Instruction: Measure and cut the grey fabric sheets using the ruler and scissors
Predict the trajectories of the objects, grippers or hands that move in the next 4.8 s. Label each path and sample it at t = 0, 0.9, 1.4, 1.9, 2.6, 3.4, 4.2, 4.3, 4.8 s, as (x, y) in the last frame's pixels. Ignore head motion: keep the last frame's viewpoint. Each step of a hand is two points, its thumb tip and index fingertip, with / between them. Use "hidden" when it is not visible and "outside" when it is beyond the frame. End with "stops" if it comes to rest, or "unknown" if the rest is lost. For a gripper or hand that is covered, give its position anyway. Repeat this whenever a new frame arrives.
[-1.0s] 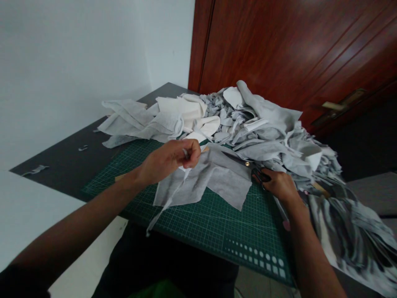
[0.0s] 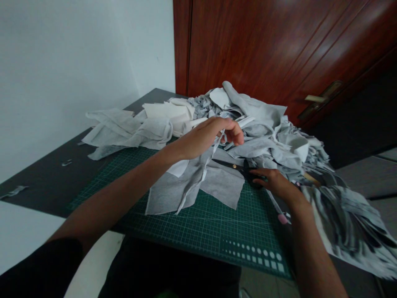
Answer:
thin grey fabric strip: (203, 170) (234, 154) (238, 164) (238, 158) (228, 153) (221, 174) (239, 145) (234, 131) (214, 147)
left hand: (231, 123)/(240, 146) (223, 111)/(221, 133) (203, 164)/(194, 176) (196, 153)/(194, 164) (197, 154)/(200, 154) (213, 185)/(234, 176) (207, 180)/(223, 181) (207, 179)/(222, 180) (198, 161)/(203, 161)
right hand: (254, 180)/(247, 175) (254, 164)/(253, 176) (273, 157)/(273, 170) (284, 157)/(280, 167) (260, 159)/(253, 161) (214, 188)/(208, 188) (237, 149)/(232, 149) (235, 135)/(230, 135) (239, 151)/(236, 159)

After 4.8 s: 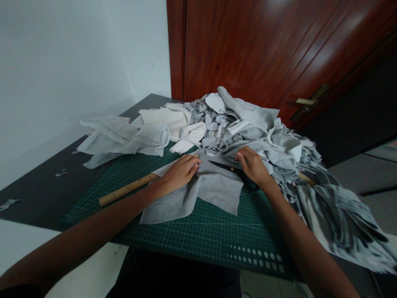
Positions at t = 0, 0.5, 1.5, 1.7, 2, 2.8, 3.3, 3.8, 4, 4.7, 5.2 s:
black scissors: (234, 171) (234, 170) (245, 173) (244, 176) (244, 174) (244, 172) (244, 171) (245, 172) (245, 170) (245, 165) (246, 165)
grey fabric sheet: (195, 186) (194, 183) (194, 193) (192, 200) (193, 215) (199, 224) (197, 222) (197, 221) (192, 222) (185, 219) (185, 219)
wooden ruler: (148, 179) (148, 179) (146, 169) (147, 171) (145, 185) (135, 188) (135, 188) (147, 186) (142, 185) (132, 184) (128, 185)
thin grey fabric strip: (212, 151) (212, 151) (215, 158) (216, 162) (219, 170) (220, 170) (220, 170) (220, 170) (216, 170) (216, 165) (216, 165)
left hand: (197, 166)/(201, 165) (181, 164)/(188, 157) (213, 219)/(226, 206) (212, 232)/(225, 218) (219, 264)/(235, 240) (173, 185)/(175, 186) (167, 170)/(170, 169) (149, 187)/(150, 184) (145, 186)/(145, 184) (132, 183)/(136, 184) (104, 187)/(108, 183)
right hand: (237, 155)/(234, 162) (234, 173)/(231, 166) (247, 176)/(243, 173) (245, 179)/(240, 175) (246, 177)/(241, 174) (244, 175)/(239, 170) (244, 175)/(239, 170) (243, 175)/(238, 170) (244, 173)/(239, 168) (248, 169)/(244, 165) (249, 170)/(245, 164)

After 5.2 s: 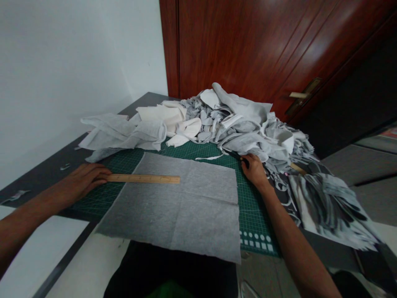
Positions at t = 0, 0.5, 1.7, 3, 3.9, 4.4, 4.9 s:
wooden ruler: (127, 178) (132, 180) (189, 169) (189, 169) (188, 169) stops
left hand: (104, 179)/(108, 176) (109, 168)/(115, 163) (178, 170)/(181, 167) (178, 169)/(182, 167) (177, 169)/(180, 166) (174, 168)/(176, 165) (173, 168)/(179, 166)
right hand: (242, 162)/(239, 157) (241, 163)/(239, 156) (222, 181)/(221, 175) (223, 181)/(222, 175) (221, 181)/(221, 176) stops

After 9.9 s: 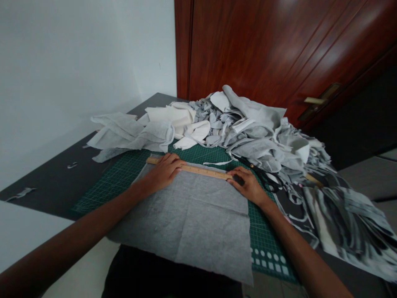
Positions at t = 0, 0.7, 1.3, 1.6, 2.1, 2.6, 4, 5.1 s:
wooden ruler: (190, 169) (191, 168) (191, 169) (191, 169) (191, 168) (191, 168) (204, 166) (212, 162)
left hand: (180, 168)/(186, 167) (179, 167)/(186, 166) (179, 166)/(186, 166) (179, 166)/(184, 167) (179, 165)/(184, 167) (179, 165)/(184, 167) (151, 139)/(155, 139) (194, 173)/(194, 162)
right hand: (228, 180)/(226, 176) (228, 180)/(226, 176) (228, 180)/(226, 175) (228, 179)/(226, 176) (228, 179)/(227, 175) (228, 179)/(226, 175) (242, 174)/(238, 172) (240, 173)/(239, 171)

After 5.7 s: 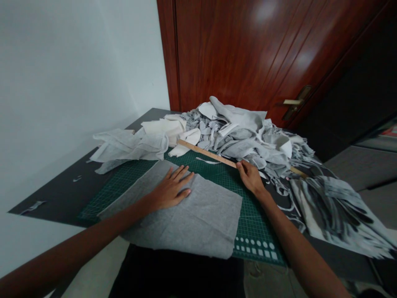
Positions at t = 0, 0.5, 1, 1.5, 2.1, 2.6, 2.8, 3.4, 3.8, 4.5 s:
grey fabric sheet: (180, 209) (183, 214) (184, 207) (184, 205) (184, 205) (184, 205) (184, 205) (184, 205) (184, 205) (189, 206)
wooden ruler: (209, 154) (208, 152) (208, 154) (206, 153) (202, 167) (190, 209) (190, 198) (199, 165) (211, 140) (212, 136)
left hand: (189, 191)/(194, 175) (199, 204)/(211, 188) (206, 209)/(225, 206) (177, 177)/(184, 178) (204, 159)/(204, 163) (180, 96)/(183, 105) (159, 108)/(151, 101) (139, 141)/(141, 148) (144, 143)/(142, 149) (216, 193)/(224, 179)
right hand: (237, 163)/(238, 171) (236, 163)/(236, 167) (235, 164)/(236, 168) (233, 166)/(234, 165) (229, 174)/(230, 172) (222, 186)/(217, 182) (226, 186)/(219, 179) (224, 178)/(227, 177) (233, 169)/(229, 172) (236, 164)/(230, 170)

